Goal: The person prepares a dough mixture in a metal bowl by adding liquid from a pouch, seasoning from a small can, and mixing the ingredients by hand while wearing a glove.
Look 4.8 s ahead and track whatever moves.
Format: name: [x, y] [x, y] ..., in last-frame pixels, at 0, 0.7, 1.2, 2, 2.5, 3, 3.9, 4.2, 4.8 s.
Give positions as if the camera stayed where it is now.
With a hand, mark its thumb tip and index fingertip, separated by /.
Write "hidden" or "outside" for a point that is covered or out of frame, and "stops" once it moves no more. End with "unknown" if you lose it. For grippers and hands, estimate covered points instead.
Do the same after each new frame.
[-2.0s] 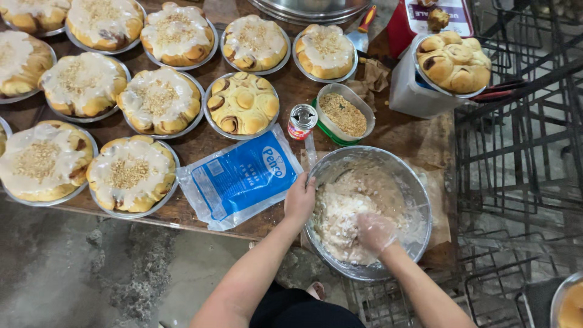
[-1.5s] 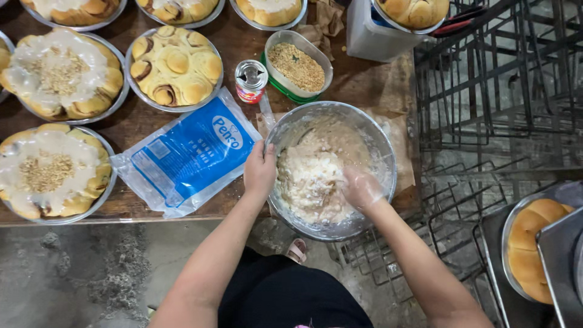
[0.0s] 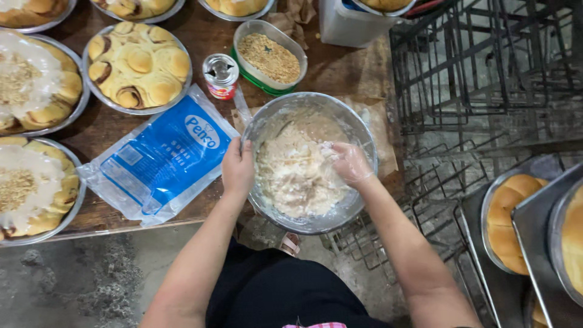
right hand: [331, 161]/[326, 152] [325, 172]/[330, 164] [283, 159]/[285, 150] [308, 191]/[312, 169] [298, 186]/[305, 180] [334, 158]/[333, 155] [328, 150]/[323, 144] [326, 153]/[322, 148] [289, 154]/[285, 155]

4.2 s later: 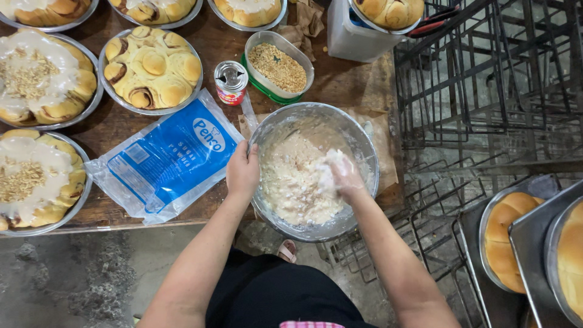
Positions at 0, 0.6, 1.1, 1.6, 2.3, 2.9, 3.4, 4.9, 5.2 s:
left hand: [256, 145]/[254, 146] [255, 145]/[252, 146] [257, 145]/[255, 148] [254, 145]/[251, 147] [256, 145]/[255, 147] [256, 143]/[254, 144] [257, 145]/[256, 146] [253, 163]/[252, 160] [252, 166]/[252, 160]
right hand: [330, 161]/[325, 156] [293, 161]/[290, 162] [338, 192]/[334, 181] [327, 174]/[328, 173] [295, 177]/[304, 176] [305, 141]/[308, 136] [286, 151]/[288, 143] [333, 181]/[333, 166] [291, 168]/[304, 150]

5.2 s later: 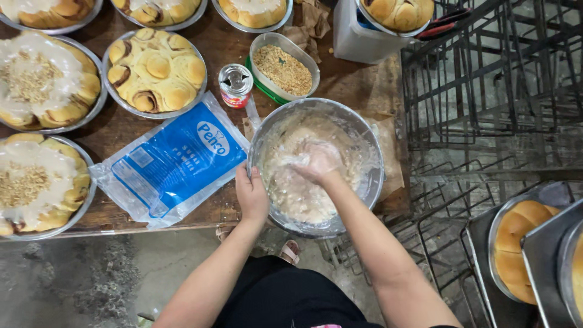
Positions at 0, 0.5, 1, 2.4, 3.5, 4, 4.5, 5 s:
right hand: [293, 169]/[306, 151] [294, 192]/[299, 186] [328, 169]/[329, 159] [328, 176]/[322, 168] [332, 171]/[326, 167] [325, 175]/[319, 174] [317, 174]/[312, 159] [301, 171]/[302, 170]

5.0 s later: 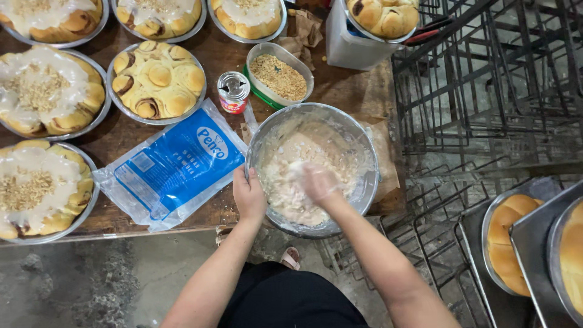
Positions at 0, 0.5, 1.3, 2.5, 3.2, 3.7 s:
small red and white tin can: [233, 92] [233, 92] [233, 92] [231, 86] [291, 142] [310, 154]
pale sticky dough mixture: [300, 179] [302, 179] [300, 180] [300, 177] [305, 190] [310, 191]
left hand: [251, 169]/[250, 162] [251, 169]/[251, 164] [251, 171]/[250, 163] [246, 102]/[223, 78] [278, 155]/[303, 131] [292, 163]/[319, 146]
right hand: [299, 175]/[300, 174] [323, 172]/[321, 155] [325, 198]/[328, 197] [307, 195]/[310, 184] [334, 194]/[335, 182] [342, 198]/[347, 177]

